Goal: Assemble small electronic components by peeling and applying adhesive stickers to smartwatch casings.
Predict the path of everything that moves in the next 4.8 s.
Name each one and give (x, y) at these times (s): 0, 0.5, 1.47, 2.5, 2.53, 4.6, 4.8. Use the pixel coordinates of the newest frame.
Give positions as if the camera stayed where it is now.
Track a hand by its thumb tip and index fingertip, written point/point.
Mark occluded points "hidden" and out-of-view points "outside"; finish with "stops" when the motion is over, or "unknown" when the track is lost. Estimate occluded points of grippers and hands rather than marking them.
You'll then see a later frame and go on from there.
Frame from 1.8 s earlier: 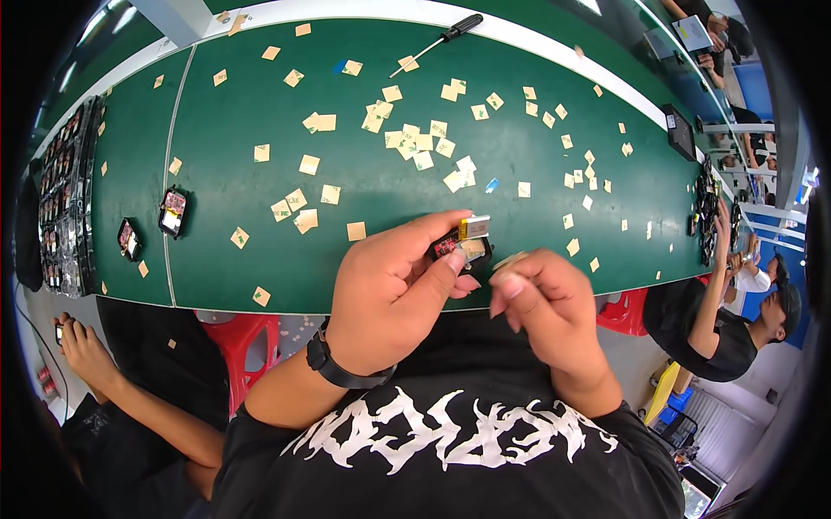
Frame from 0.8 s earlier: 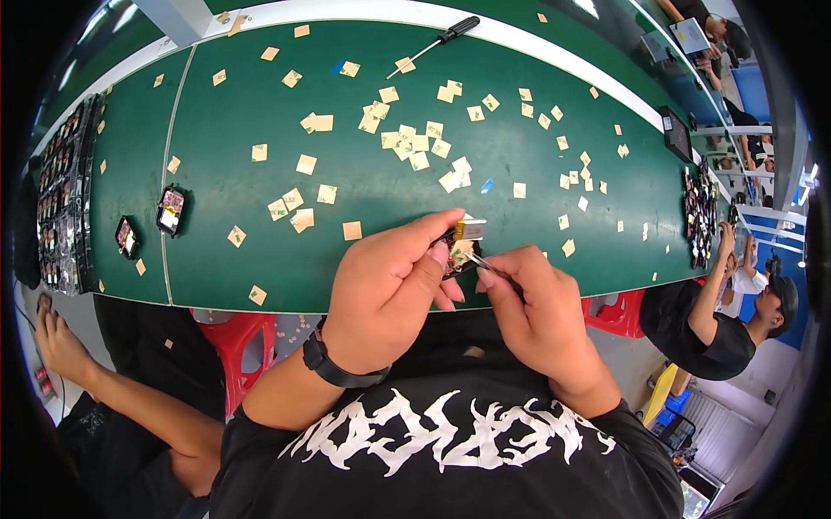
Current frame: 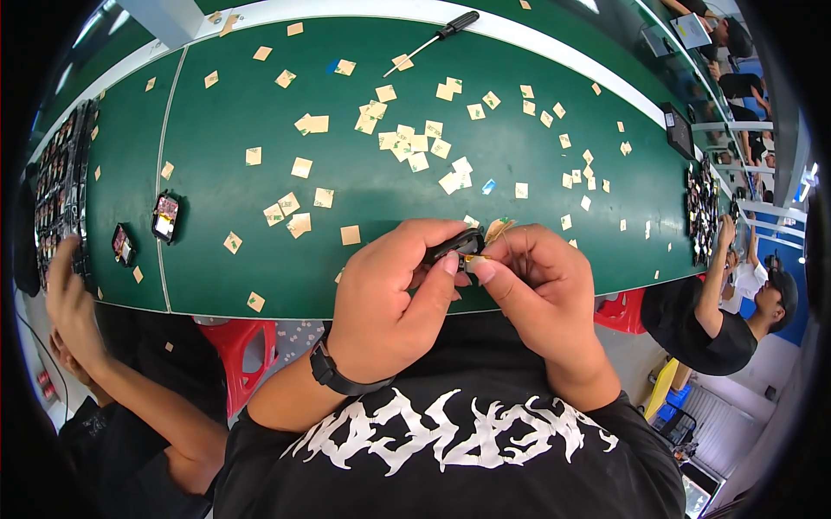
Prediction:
black smartwatch casing with battery: (454, 247) (453, 247) (448, 245) (443, 252) (444, 253) (424, 225) (424, 225)
metal tweezers: (506, 253) (521, 244) (504, 266) hidden hidden (474, 255) (471, 252)
bunch of tan sticker backings: (497, 231) (511, 220) (476, 245) (484, 179) (480, 181) (442, 240) (440, 235)
left hand: (450, 259)/(459, 231) (439, 252)/(451, 217) (445, 260)/(450, 230) (431, 265)/(440, 236) (431, 266)/(440, 236) (415, 247)/(413, 212) (416, 250)/(413, 212)
right hand: (481, 267)/(485, 261) (483, 271)/(483, 255) (470, 260)/(468, 244) (450, 248)/(478, 231) (449, 251)/(475, 233) (449, 251)/(445, 214) (446, 249)/(444, 216)

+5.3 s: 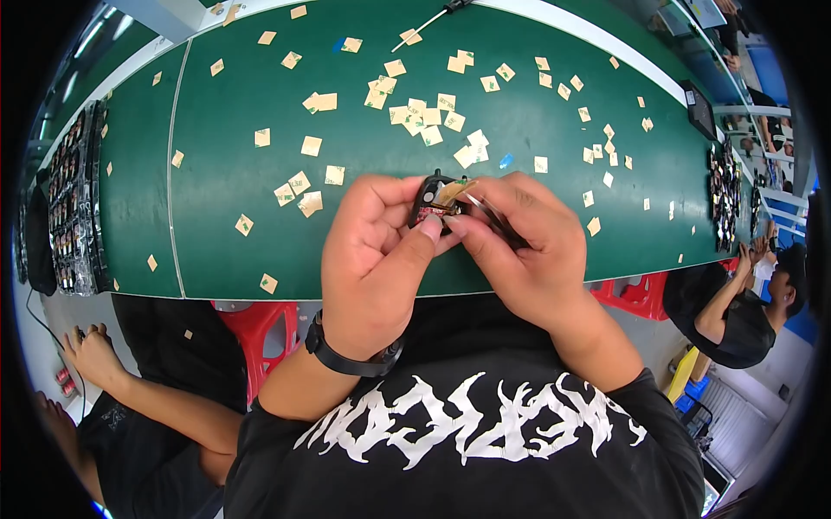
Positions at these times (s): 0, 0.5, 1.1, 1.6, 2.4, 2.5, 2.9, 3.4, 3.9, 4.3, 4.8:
black smartwatch casing with battery: (439, 201) (436, 200) (432, 189) (433, 193) (443, 198) (445, 197) (446, 179) (448, 176) (453, 186) (460, 199) (448, 213)
metal tweezers: (493, 218) hidden hidden (491, 224) (472, 225) (472, 221) (468, 229) (474, 198) (472, 189) (478, 205) (498, 222)
bunch of tan sticker backings: (452, 193) (517, 200) (505, 171) stops
left hand: (429, 225)/(424, 182) (428, 214)/(428, 175) (413, 221)/(423, 167) (413, 228)/(426, 173) (437, 231)/(437, 192) (440, 229)/(437, 188) (423, 217)/(426, 174) (404, 190)/(422, 150) (413, 196)/(435, 158) (417, 198)/(442, 169) (444, 217)/(441, 178)
right hand: (460, 224)/(455, 189) (518, 216)/(515, 220) (530, 194)/(548, 236) (503, 251)/(494, 232) (482, 244)/(467, 229) (482, 241)/(467, 233) (475, 249)/(467, 237) (499, 229)/(495, 200) (510, 220)/(503, 192) (517, 229)/(504, 207) (525, 246)/(527, 226)

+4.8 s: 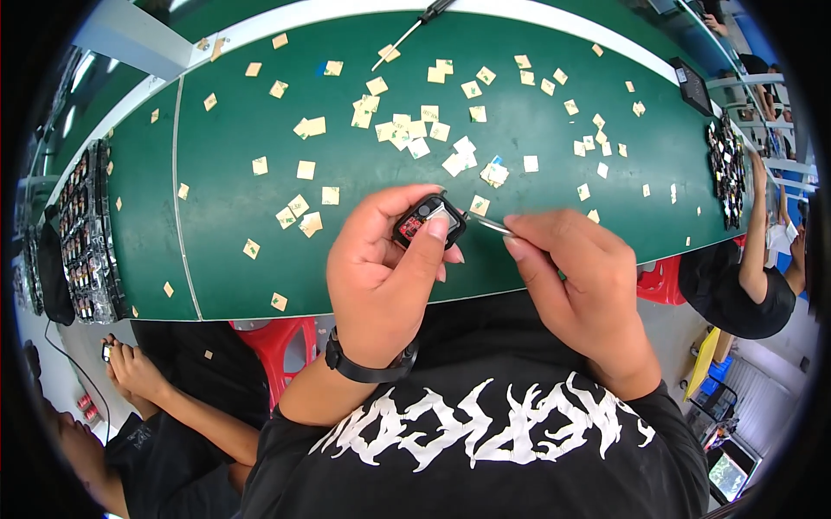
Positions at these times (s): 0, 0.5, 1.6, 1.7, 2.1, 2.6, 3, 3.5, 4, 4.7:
black smartwatch casing with battery: (430, 223) (430, 254) (140, 248) (137, 234) (127, 244) (98, 215) hidden hidden hidden hidden
black smartwatch casing with battery: hidden hidden hidden hidden hidden (703, 135) (696, 132) (579, 175) (542, 206) (549, 209)
metal tweezers: (491, 224) (556, 273) (708, 197) (713, 194) (711, 170) (707, 142) (703, 122) (609, 176) (580, 195) (584, 210)
left hand: (438, 224)/(432, 187) (437, 214)/(435, 187) (150, 237)/(140, 230) (143, 229)/(134, 224) (128, 233)/(115, 238) (433, 173)/(424, 135) (531, 254)/(545, 235) (587, 215)/(573, 155) (549, 210)/(548, 183) (557, 219)/(567, 195)
right hand: (520, 245)/(519, 225) (568, 288)/(571, 280) (706, 198)/(701, 204) (710, 198)/(709, 203) (702, 140)/(716, 134) (697, 134)/(708, 126) (692, 129)/(703, 123) (583, 192)/(588, 131) (601, 213)/(602, 194) (601, 225)/(605, 204)

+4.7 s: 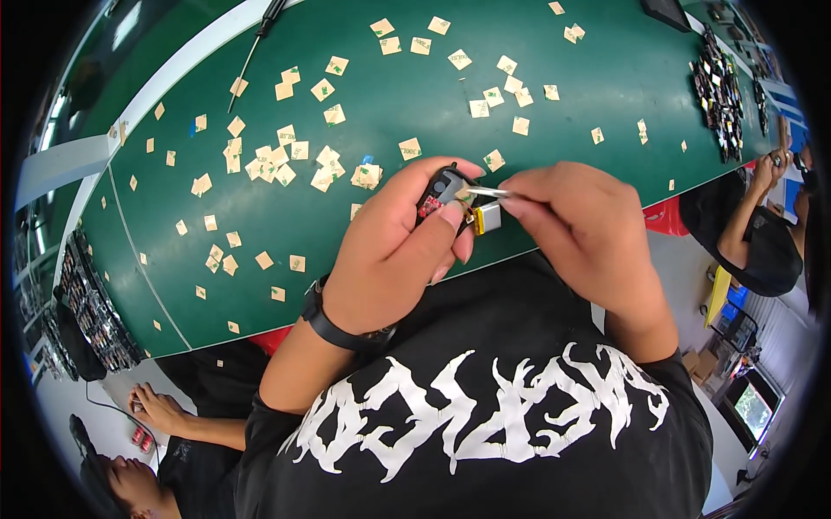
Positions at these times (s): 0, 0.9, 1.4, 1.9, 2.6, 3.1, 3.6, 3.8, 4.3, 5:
black smartwatch casing with battery: (445, 199) (463, 199) (473, 201) (483, 202) (487, 206) (458, 194) (449, 197) (449, 194) (437, 187) (433, 253)
metal tweezers: (490, 192) (557, 195) hidden hidden (537, 159) (534, 222) (491, 214) hidden hidden hidden
tan square sticker backing: (457, 192) (546, 179) (516, 199) (552, 202) (527, 128) (516, 155) (506, 181) (501, 191) stops
left hand: (453, 211)/(472, 172) (454, 211)/(476, 184) (462, 212)/(478, 193) (467, 222)/(482, 191) (466, 228)/(486, 197) (459, 213)/(479, 173) (455, 209)/(466, 178) (457, 205)/(464, 175) (442, 205)/(451, 164) (424, 291)/(438, 205)
right hand: (517, 205)/(517, 180) (496, 222)/(499, 204) (501, 230)/(506, 208) (496, 219)/(494, 205) (483, 204)/(512, 186) (495, 222)/(489, 184) (492, 242)/(468, 184) (597, 148)/(598, 128) (692, 86)/(700, 81) (619, 152)/(622, 132)

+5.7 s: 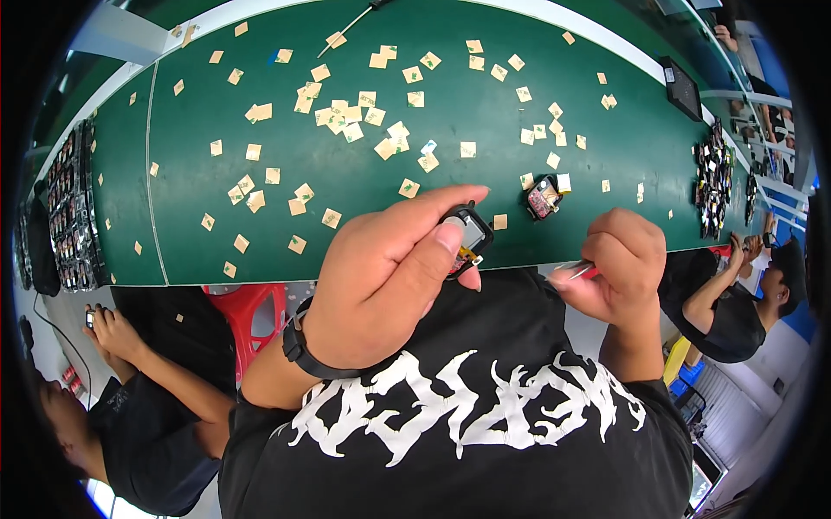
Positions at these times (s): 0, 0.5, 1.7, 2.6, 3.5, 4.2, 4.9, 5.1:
black smartwatch casing with battery: (465, 240) (437, 257) (479, 285) (503, 294) (456, 284) (406, 197) (456, 283) (478, 327)
metal tweezers: (578, 269) (537, 288) (473, 329) (484, 341) (462, 332) (586, 212) (499, 343) (490, 357)
left hand: (444, 223)/(480, 195) (413, 244)/(458, 209) (462, 270)/(483, 260) (471, 284)/(495, 282) (449, 296)/(481, 279) (395, 231)/(436, 193) (424, 312)/(475, 248) (435, 357)/(492, 284)
right hand: (542, 271)/(591, 256) (539, 271)/(552, 248) (512, 311)/(502, 291) (516, 331)/(513, 313) (511, 322)/(499, 301) (570, 225)/(592, 190) (522, 330)/(528, 310) (527, 349)/(535, 340)

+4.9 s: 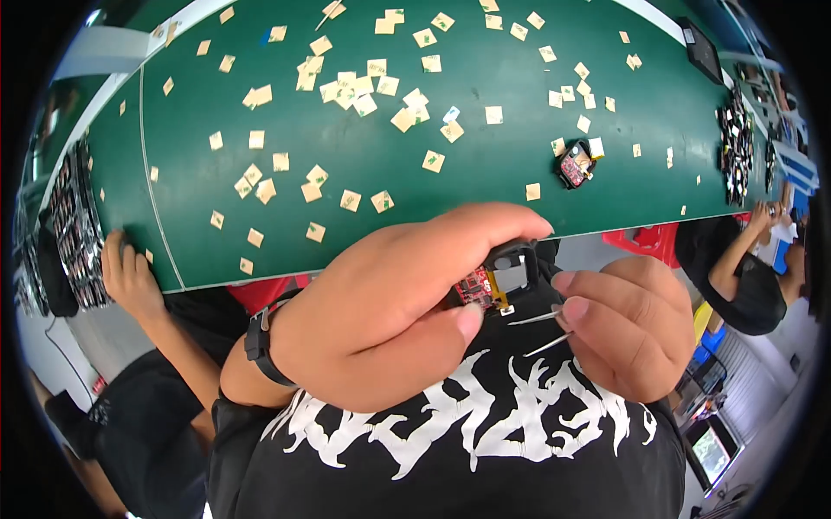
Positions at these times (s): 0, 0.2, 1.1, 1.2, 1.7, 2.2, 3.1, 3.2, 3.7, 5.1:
black smartwatch casing with battery: (499, 278) (522, 321) (525, 387) (519, 380) (172, 230) (134, 207) (122, 230) (122, 230) (122, 230) hidden
black smartwatch casing with battery: (575, 163) (575, 163) (575, 163) (575, 163) (575, 163) (569, 133) (512, 140) (503, 148) (523, 208) (497, 231)
metal tweezers: (543, 332) (533, 347) (527, 401) (522, 391) (594, 187) (586, 161) (525, 142) (529, 147) hidden hidden
left hand: (462, 309)/(511, 229) (476, 354)/(532, 267) (460, 404)/(538, 338) (471, 393)/(539, 342) (178, 231)/(173, 214) (126, 203)/(129, 214) (475, 187)/(475, 130) (483, 173)/(486, 121) (516, 237)/(521, 179) (498, 263)/(506, 199)
right hand: (565, 315)/(574, 298) (570, 334)/(581, 328) (567, 382)/(569, 385) (564, 378)/(565, 380) (568, 192)/(613, 146) (559, 169)/(592, 120) (512, 149)/(523, 118) (511, 147)/(514, 130) (566, 217)/(558, 189) (543, 238)/(544, 220)

